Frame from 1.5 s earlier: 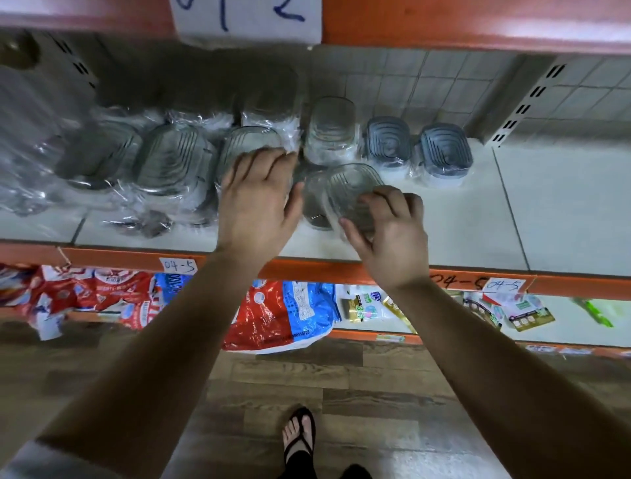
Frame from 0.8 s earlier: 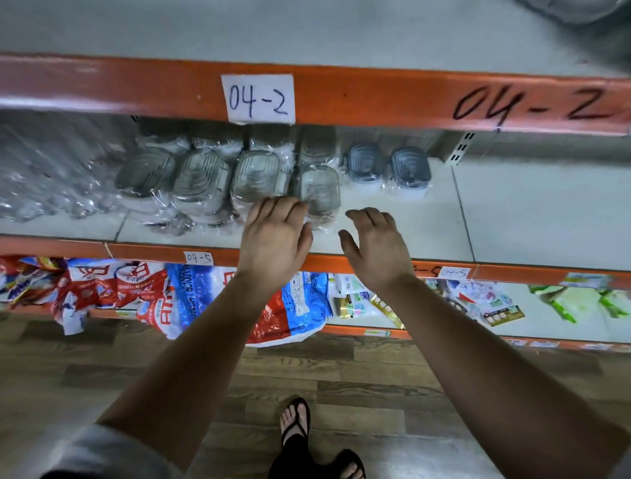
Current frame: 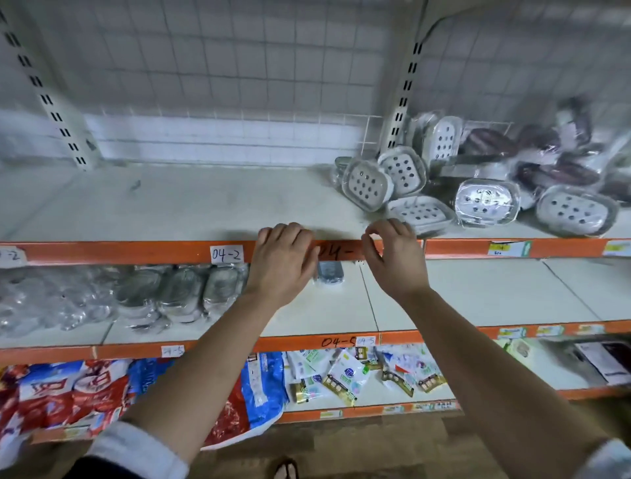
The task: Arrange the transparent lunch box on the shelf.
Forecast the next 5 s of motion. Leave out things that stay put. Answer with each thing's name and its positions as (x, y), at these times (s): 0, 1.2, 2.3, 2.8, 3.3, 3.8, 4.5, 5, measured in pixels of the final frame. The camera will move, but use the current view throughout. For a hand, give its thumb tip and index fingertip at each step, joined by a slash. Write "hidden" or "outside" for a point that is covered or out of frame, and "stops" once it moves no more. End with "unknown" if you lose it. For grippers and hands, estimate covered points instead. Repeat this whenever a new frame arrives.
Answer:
transparent gray-lidded box in plastic wrap: (367, 185) (351, 171) (355, 182) (340, 185) (336, 203) (355, 270) (326, 320) (313, 310)
transparent gray-lidded box in plastic wrap: (342, 171) (342, 171) (343, 165) (290, 179) (285, 200) (292, 270) (273, 314) (272, 278)
left hand: (312, 246)/(306, 243) (291, 186)/(292, 191) (328, 177)/(335, 163) (297, 199)/(288, 189) (291, 212)/(285, 203) (298, 294)/(287, 274) (285, 328)/(273, 316) (281, 286)/(270, 279)
right hand: (370, 238)/(372, 236) (356, 197)/(354, 190) (355, 200)/(361, 192) (338, 202)/(342, 193) (337, 214)/(339, 198) (350, 294)/(359, 274) (325, 337)/(335, 323) (312, 323)/(323, 315)

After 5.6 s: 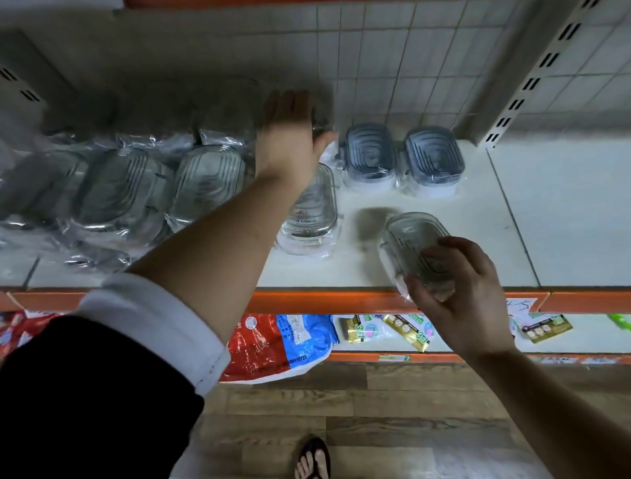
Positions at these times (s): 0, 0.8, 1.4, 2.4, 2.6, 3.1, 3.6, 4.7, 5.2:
transparent gray-lidded box in plastic wrap: (416, 253) (312, 183) (300, 192) stops
left hand: (331, 130)/(302, 109) (253, 208)/(240, 176) (292, 294)/(278, 249) unknown
right hand: (412, 277)/(424, 257) (294, 203)/(319, 187) (348, 260)/(353, 227) unknown

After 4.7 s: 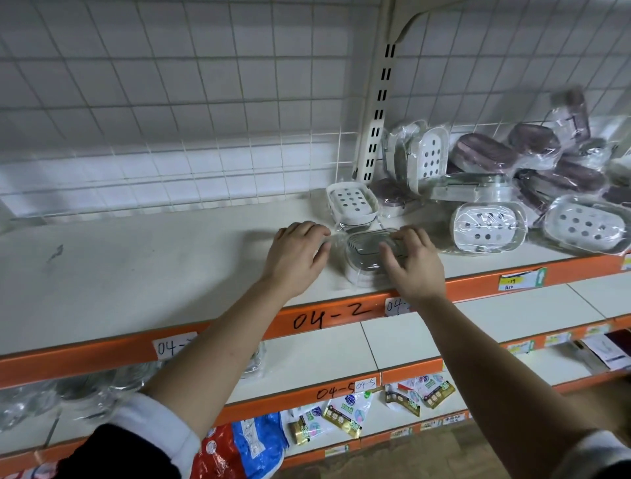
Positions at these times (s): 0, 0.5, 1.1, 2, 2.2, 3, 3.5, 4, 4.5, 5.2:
transparent gray-lidded box in plastic wrap: (375, 256) (372, 253) (373, 254) (353, 249) (342, 265) (267, 387) (157, 427) (141, 388) (129, 358) (129, 357)
transparent gray-lidded box in plastic wrap: (352, 203) (351, 197) (309, 200) (268, 224) (256, 248) (138, 340) outside (67, 375) (66, 370) (71, 371)
left hand: (324, 243)/(324, 234) (368, 215)/(365, 191) (310, 211)/(323, 188) (285, 239)/(273, 224) (270, 265)/(260, 249) (140, 383)/(132, 381) outside (52, 401)/(53, 396) (54, 415)/(58, 405) (74, 459)/(72, 462)
right hand: (385, 245)/(392, 241) (379, 245)/(392, 237) (381, 246)/(393, 237) (363, 263)/(369, 236) (352, 276)/(359, 254) (266, 430)/(285, 372) (136, 462)/(166, 426) (116, 409)/(145, 386) (97, 370)/(126, 351) (149, 411)/(160, 392)

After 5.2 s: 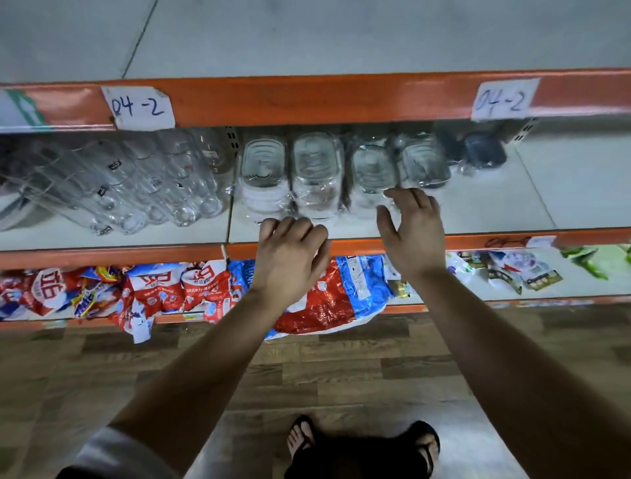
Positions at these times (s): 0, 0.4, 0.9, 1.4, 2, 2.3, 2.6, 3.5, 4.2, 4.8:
left hand: (321, 236)/(314, 241) (547, 212)/(523, 216) outside outside outside outside outside outside outside outside
right hand: (384, 208)/(386, 194) (627, 204)/(621, 197) outside outside outside outside outside outside outside outside

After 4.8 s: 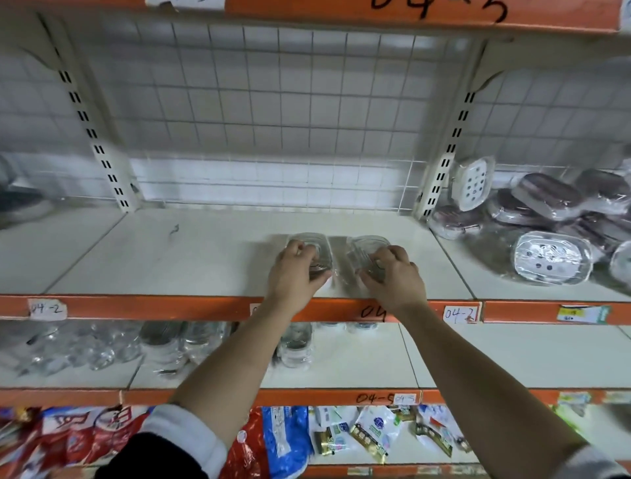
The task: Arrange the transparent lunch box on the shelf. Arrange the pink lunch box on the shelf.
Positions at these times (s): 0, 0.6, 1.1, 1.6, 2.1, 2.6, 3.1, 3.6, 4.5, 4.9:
transparent gray-lidded box in plastic wrap: (370, 259) (374, 290) (353, 388) (306, 386) (298, 360) (289, 336) (283, 329) (297, 337) (297, 337) hidden
transparent gray-lidded box in plastic wrap: (312, 256) (304, 288) (288, 393) (246, 371) (249, 329) (249, 334) (249, 334) (249, 334) (249, 334) hidden
left hand: (330, 270)/(314, 258) (320, 313)/(304, 284) (304, 437)/(288, 393) (258, 394)/(248, 369) (258, 340)/(253, 321) (248, 378)/(245, 377) (258, 393)/(251, 401) (315, 434)/(309, 428) (465, 288)/(457, 282) (497, 260)/(490, 257)
right hand: (362, 272)/(373, 258) (370, 308)/(378, 289) (348, 416)/(363, 390) (300, 405)/(314, 388) (292, 370)/(307, 357) (282, 346)/(299, 339) (287, 345)/(296, 331) (373, 411)/(366, 408) (519, 293)/(512, 286) (536, 272)/(530, 267)

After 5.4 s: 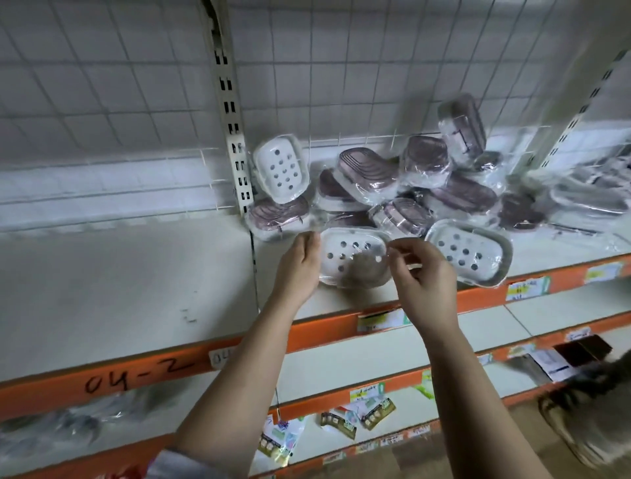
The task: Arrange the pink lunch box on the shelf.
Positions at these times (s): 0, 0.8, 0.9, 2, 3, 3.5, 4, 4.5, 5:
transparent gray-lidded box in plastic wrap: (354, 258) (357, 269) (347, 256) (349, 266) (344, 274) (240, 391) outside outside outside
transparent gray-lidded box in plastic wrap: (469, 253) (469, 253) (469, 253) (474, 254) (464, 258) (341, 365) outside outside outside
left hand: (316, 234)/(320, 237) (339, 246)/(335, 252) (344, 248)/(334, 240) (368, 269)/(356, 272) (360, 292)/(348, 267) (240, 447)/(226, 397) outside outside outside
right hand: (394, 251)/(388, 247) (409, 254)/(404, 251) (419, 251)/(412, 249) (514, 240)/(502, 230) (479, 268)/(479, 249) (361, 393)/(367, 352) outside outside outside

